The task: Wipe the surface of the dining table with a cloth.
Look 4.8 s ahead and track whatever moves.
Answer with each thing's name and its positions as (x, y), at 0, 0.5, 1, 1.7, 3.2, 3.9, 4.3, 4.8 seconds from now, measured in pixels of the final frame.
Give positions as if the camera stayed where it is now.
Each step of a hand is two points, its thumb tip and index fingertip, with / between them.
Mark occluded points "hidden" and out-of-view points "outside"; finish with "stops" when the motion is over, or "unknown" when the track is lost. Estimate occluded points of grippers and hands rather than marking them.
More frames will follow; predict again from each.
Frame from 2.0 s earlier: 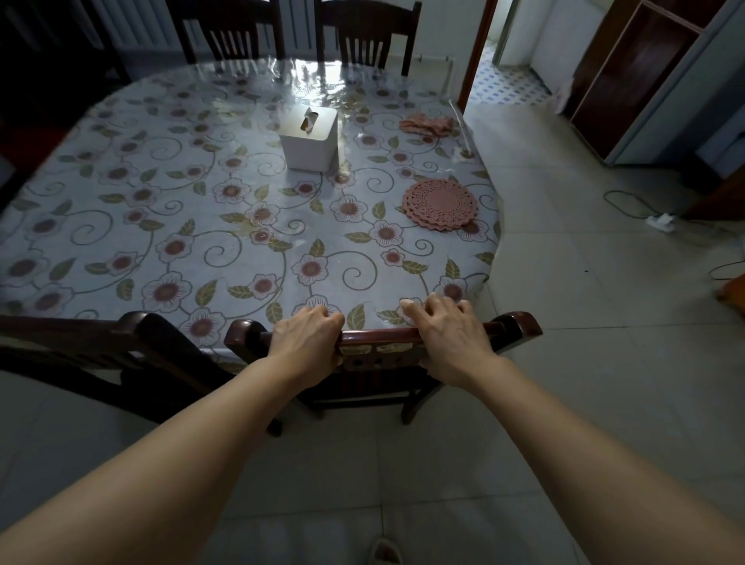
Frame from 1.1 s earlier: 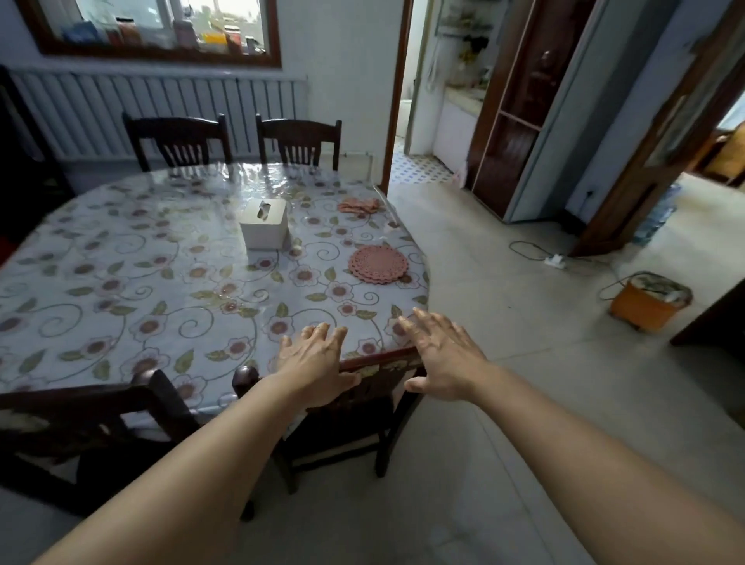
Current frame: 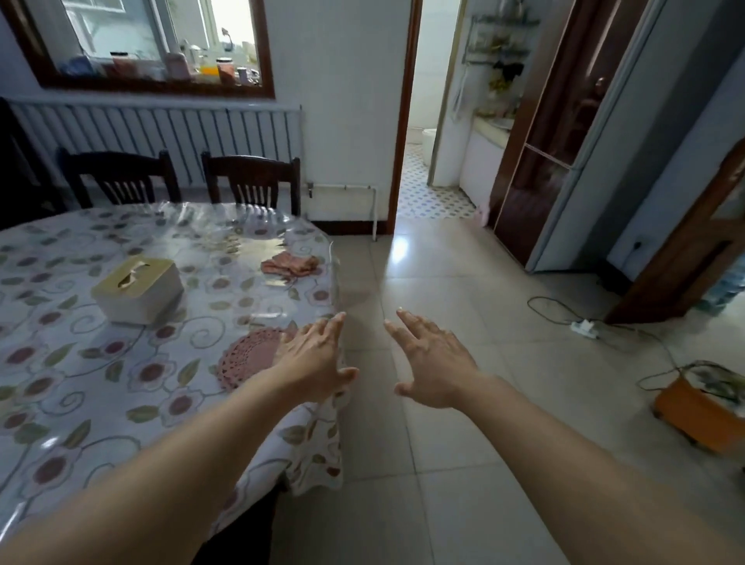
pink striped cloth: (291, 266) (291, 266) (291, 266) (287, 264) (245, 242) (202, 250) (217, 243) (260, 229)
left hand: (360, 365)/(343, 305) (382, 260)/(361, 231) (346, 239)/(313, 220) (286, 261)/(264, 249) (226, 234)/(205, 229) (200, 258)/(182, 256) (203, 257)/(182, 261) (228, 248)/(213, 246)
right hand: (390, 383)/(385, 313) (410, 269)/(396, 229) (370, 235)/(346, 210) (308, 252)/(288, 247) (240, 211)/(227, 211) (197, 245)/(181, 242) (214, 238)/(197, 232) (252, 220)/(241, 217)

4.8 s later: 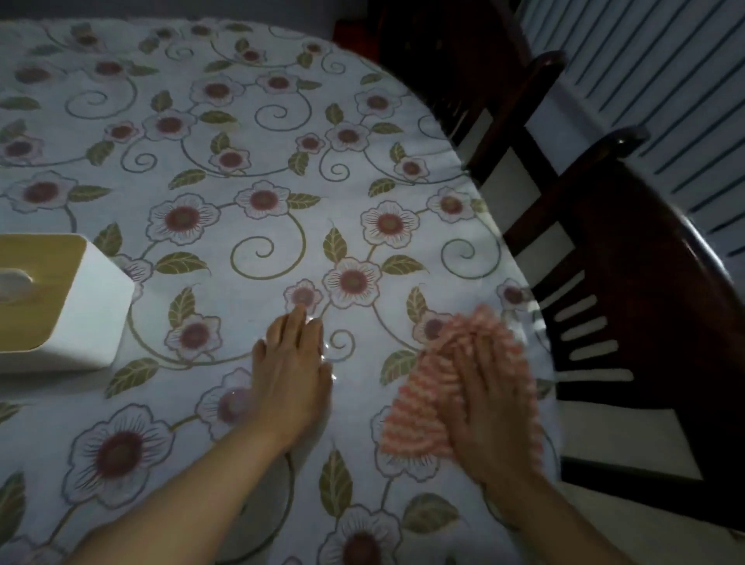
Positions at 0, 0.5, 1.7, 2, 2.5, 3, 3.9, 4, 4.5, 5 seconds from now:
pink striped cloth: (463, 390) (450, 350) (258, 206) (232, 332) (176, 470) outside outside outside outside outside
left hand: (320, 368)/(316, 329) (335, 330)/(329, 296) (183, 295)/(173, 270) (167, 351)/(159, 312) (113, 488)/(99, 439) outside outside outside outside outside
right hand: (440, 387)/(455, 339) (410, 346)/(429, 294) (220, 215)/(222, 179) (213, 384)/(185, 348) (121, 532)/(106, 466) outside/(283, 551) outside outside outside outside

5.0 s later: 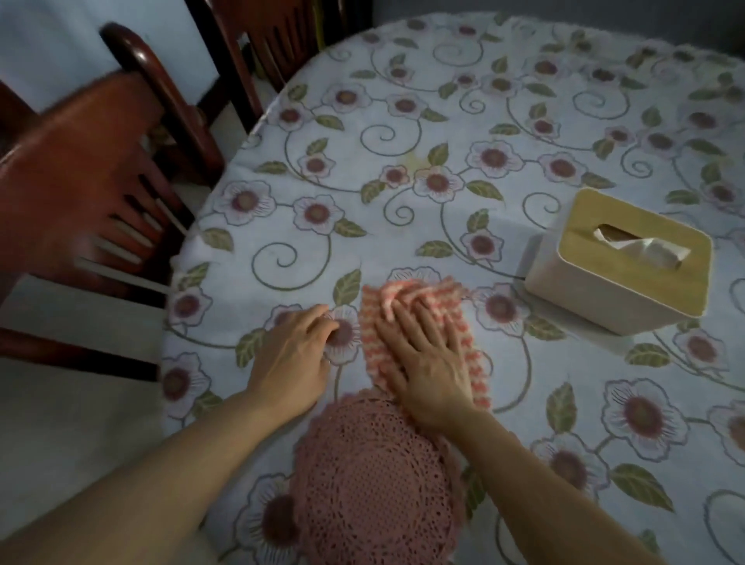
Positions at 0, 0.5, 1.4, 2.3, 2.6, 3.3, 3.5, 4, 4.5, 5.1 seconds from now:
pink striped cloth: (421, 344) (418, 294) (368, 289) (297, 225) (293, 218) (429, 217) (405, 156) (401, 135) (333, 188) (272, 233)
left hand: (318, 364)/(334, 330) (251, 328)/(263, 298) (259, 253)/(287, 231) (259, 174)/(282, 177) (266, 171)/(295, 169) (372, 126)/(400, 120) (398, 119)/(418, 112) (400, 97)/(428, 98) (371, 141)/(385, 149) (322, 194)/(348, 203)
right hand: (382, 355)/(381, 313) (377, 285)/(412, 249) (344, 270)/(391, 247) (261, 211)/(307, 194) (264, 201)/(310, 182) (424, 172)/(480, 195) (387, 127)/(432, 127) (394, 110)/(431, 112) (327, 162)/(371, 180) (250, 207)/(295, 224)

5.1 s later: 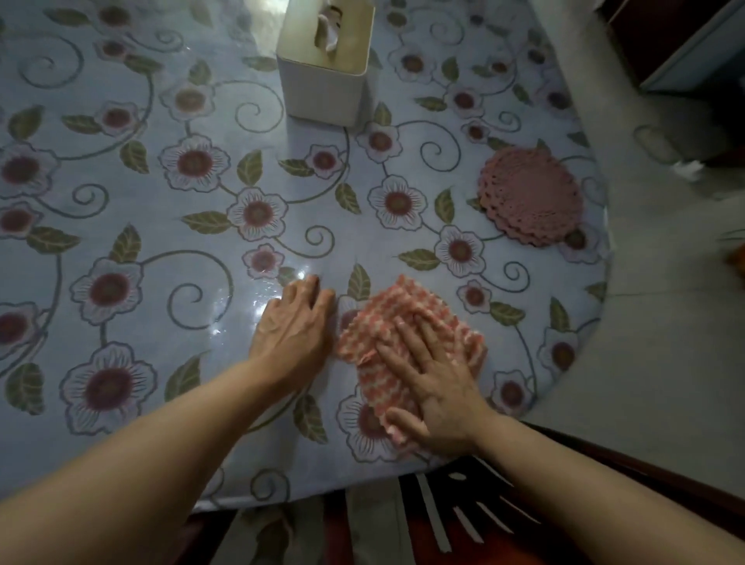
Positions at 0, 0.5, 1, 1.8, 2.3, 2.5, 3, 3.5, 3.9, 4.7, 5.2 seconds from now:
pink striped cloth: (407, 355) (472, 318) (396, 277) (240, 133) (219, 147) (100, 204) (242, 321) (204, 362) outside (88, 187) (67, 140)
left hand: (340, 321)/(331, 294) (337, 290)/(326, 266) (303, 249)/(296, 232) (90, 167)/(86, 147) (47, 200)/(43, 166) (10, 210)/(20, 186) (51, 341)/(62, 295) outside outside outside outside
right hand: (384, 407)/(379, 342) (432, 302)/(455, 257) (345, 276)/(350, 219) (176, 107)/(203, 73) (172, 118)/(197, 84) (34, 220)/(41, 168) (183, 321)/(218, 263) (146, 364)/(166, 297) outside (51, 135)/(114, 120) (54, 97)/(113, 80)

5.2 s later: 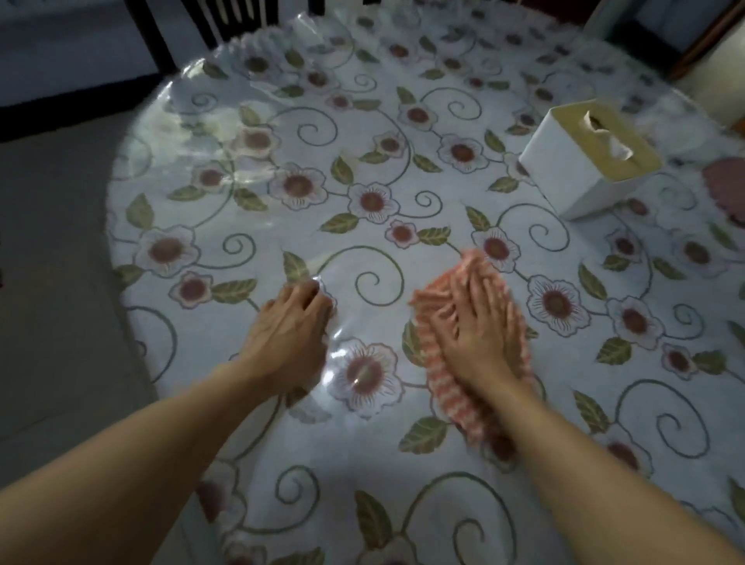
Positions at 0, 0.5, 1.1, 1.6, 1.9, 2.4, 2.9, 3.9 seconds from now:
pink striped cloth: (471, 344) (327, 357) (495, 245) (469, 222) (352, 150) (345, 146) (331, 222) outside
left hand: (319, 338)/(327, 310) (279, 280)/(296, 256) (338, 206)/(357, 190) (321, 154)/(332, 154) (301, 129)/(310, 132) (276, 135)/(301, 122) (270, 160)/(294, 150) (233, 306)/(265, 298)
right hand: (434, 309)/(464, 266) (279, 355)/(296, 303) (464, 201)/(507, 191) (444, 185)/(486, 180) (313, 131)/(337, 118) (320, 131)/(348, 114) (311, 193)/(352, 190) (359, 512)/(429, 546)

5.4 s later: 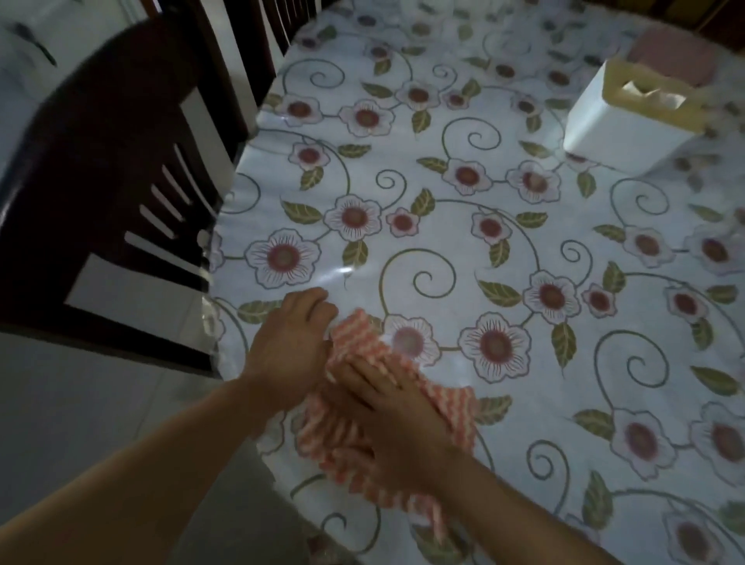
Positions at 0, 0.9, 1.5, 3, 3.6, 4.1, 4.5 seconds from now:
pink striped cloth: (384, 419) (507, 218) (686, 248) (565, 439) (518, 324) (289, 132) (176, 27)
left hand: (323, 348)/(328, 321) (435, 210)/(431, 193) (511, 208)/(517, 184) (400, 325)/(425, 262) (390, 218)/(416, 165) (167, 23)/outside outside
right hand: (341, 439)/(331, 377) (475, 206)/(474, 175) (661, 216)/(687, 207) (605, 405)/(569, 372) (532, 254)/(514, 233) (314, 57)/(304, 51) outside

